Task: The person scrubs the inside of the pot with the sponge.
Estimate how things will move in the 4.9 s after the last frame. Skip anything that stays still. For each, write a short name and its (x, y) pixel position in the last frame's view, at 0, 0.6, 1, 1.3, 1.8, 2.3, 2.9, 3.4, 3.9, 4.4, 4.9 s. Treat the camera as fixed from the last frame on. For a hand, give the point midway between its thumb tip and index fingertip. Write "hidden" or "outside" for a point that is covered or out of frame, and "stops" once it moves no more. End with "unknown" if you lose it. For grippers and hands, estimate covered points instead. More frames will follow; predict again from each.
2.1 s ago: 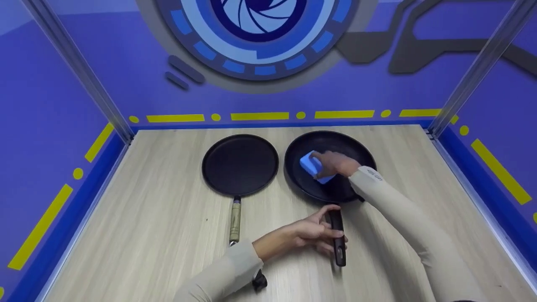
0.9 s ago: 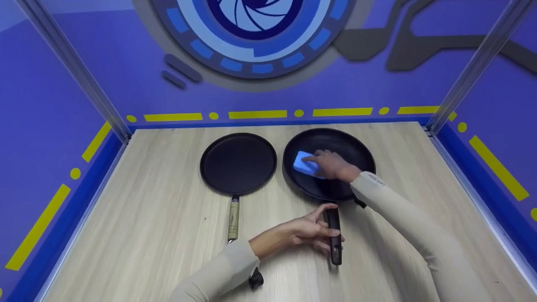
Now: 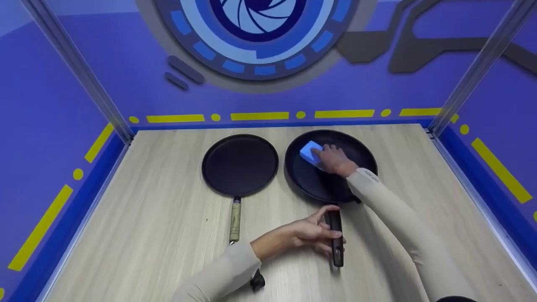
blue sponge: (315, 154) (312, 163) (333, 151) (316, 163) (310, 172) (333, 155) (320, 170) (314, 176) (341, 155) (333, 172) (318, 183)
right hand: (316, 160) (316, 170) (334, 157) (319, 170) (314, 176) (339, 159) (326, 174) (319, 180) (347, 160) (338, 177) (323, 186)

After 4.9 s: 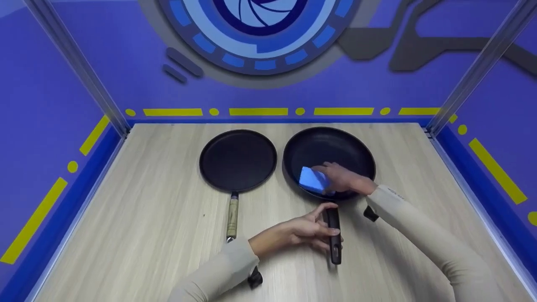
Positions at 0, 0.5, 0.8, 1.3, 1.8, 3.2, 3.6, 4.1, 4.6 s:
blue sponge: (316, 180) (344, 170) (341, 156) (324, 153) (304, 171) (352, 152) (332, 143) (305, 155) (308, 182)
right hand: (321, 183) (349, 172) (346, 158) (329, 158) (309, 176) (356, 156) (338, 146) (307, 157) (310, 183)

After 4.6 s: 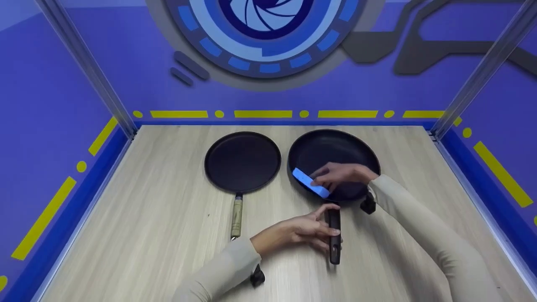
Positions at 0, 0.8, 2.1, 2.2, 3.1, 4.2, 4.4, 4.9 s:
blue sponge: (311, 183) (369, 186) (328, 151) (322, 153) (315, 182) (346, 172) (345, 163) (335, 149)
right hand: (313, 184) (367, 188) (331, 154) (324, 156) (319, 188) (349, 176) (350, 167) (340, 156)

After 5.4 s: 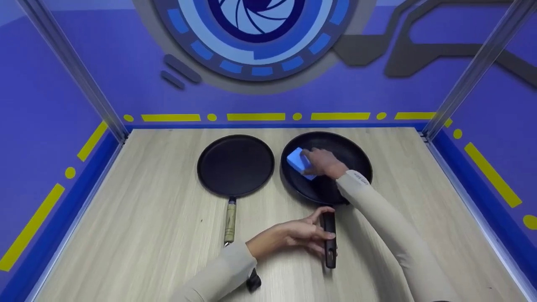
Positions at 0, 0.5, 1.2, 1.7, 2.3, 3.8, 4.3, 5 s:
blue sponge: (302, 164) (310, 185) (341, 168) (331, 155) (302, 171) (308, 182) (330, 172) (327, 185)
right hand: (305, 167) (313, 191) (345, 174) (334, 160) (306, 177) (314, 187) (333, 178) (331, 189)

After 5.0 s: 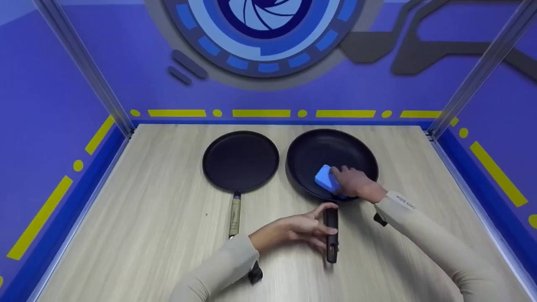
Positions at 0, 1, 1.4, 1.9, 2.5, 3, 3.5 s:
blue sponge: (331, 181) (344, 158) (343, 168) (336, 178) (342, 177) (359, 169) (393, 165)
left hand: (339, 222) (339, 222) (339, 222) (341, 222) (340, 221) (318, 212) (267, 190)
right hand: (336, 186) (347, 167) (348, 176) (342, 185) (347, 182) (365, 173) (399, 170)

